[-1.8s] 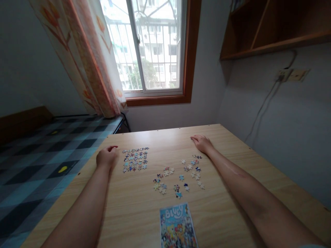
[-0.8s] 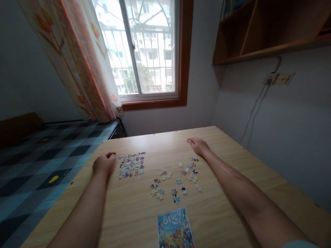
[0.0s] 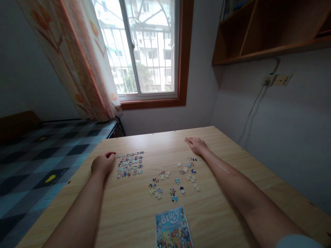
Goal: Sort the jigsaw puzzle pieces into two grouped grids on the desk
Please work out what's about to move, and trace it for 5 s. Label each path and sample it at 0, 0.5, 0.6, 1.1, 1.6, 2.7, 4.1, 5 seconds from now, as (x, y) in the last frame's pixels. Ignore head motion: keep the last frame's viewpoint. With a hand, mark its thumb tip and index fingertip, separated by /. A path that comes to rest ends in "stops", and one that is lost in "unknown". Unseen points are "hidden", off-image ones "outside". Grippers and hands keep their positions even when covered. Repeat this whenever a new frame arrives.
gray patterned puzzle piece: (190, 159) (190, 159) (190, 159) (190, 159) (190, 159) (191, 157) (188, 141) (188, 141)
right hand: (188, 142)/(186, 138) (188, 143)/(186, 139) (188, 143)/(186, 140) (188, 143)/(186, 140) (188, 143)/(185, 140) (190, 153)/(187, 142) (187, 141)/(186, 141) (187, 142)/(185, 141)

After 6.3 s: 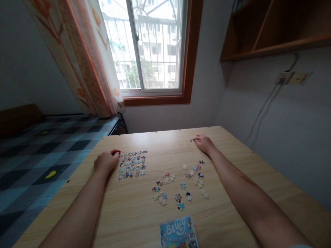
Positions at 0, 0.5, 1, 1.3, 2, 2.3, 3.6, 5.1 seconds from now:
whitish puzzle piece: (185, 167) (185, 167) (185, 167) (185, 167) (184, 165) (185, 149) (197, 140) (197, 139)
right hand: (195, 140)/(193, 139) (194, 140)/(191, 139) (195, 140)/(193, 139) (196, 139)/(194, 139) (188, 168)/(186, 166) (184, 149)/(186, 148) (195, 141)/(193, 139) (200, 140)/(196, 139)

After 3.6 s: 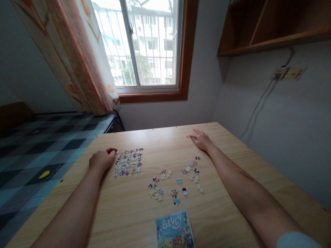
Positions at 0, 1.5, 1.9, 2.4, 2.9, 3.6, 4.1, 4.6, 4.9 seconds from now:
dark navy puzzle piece: (197, 158) (197, 158) (197, 158) (197, 158) (197, 145) (199, 137) (197, 136) stops
right hand: (192, 138)/(189, 136) (196, 136)/(193, 135) (196, 136)/(192, 135) (196, 152)/(197, 150) (199, 146)/(200, 145) (200, 137)/(198, 136) (198, 136)/(197, 136) stops

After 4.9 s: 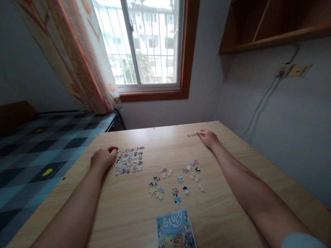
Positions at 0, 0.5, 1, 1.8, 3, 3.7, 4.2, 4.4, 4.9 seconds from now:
light blue puzzle piece: (192, 163) (192, 163) (192, 163) (183, 143) (185, 140) stops
right hand: (199, 134)/(197, 133) (199, 134)/(198, 133) (191, 152)/(194, 151) (185, 143)/(186, 144) (189, 138)/(188, 138) (190, 138)/(187, 135) (187, 141)/(185, 140) stops

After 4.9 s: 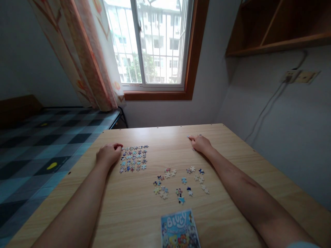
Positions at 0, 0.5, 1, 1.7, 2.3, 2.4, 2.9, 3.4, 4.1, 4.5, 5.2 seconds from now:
pinkish puzzle piece: (194, 149) (194, 149) (194, 149) (194, 149) (194, 149) (194, 149) (194, 149) (211, 140) (205, 135) stops
right hand: (191, 140)/(188, 138) (192, 139)/(189, 137) (192, 140)/(189, 137) (192, 140)/(189, 138) (194, 144)/(191, 140) (195, 147)/(192, 144) (196, 152)/(194, 151) (211, 140)/(209, 140) (206, 137)/(203, 135) stops

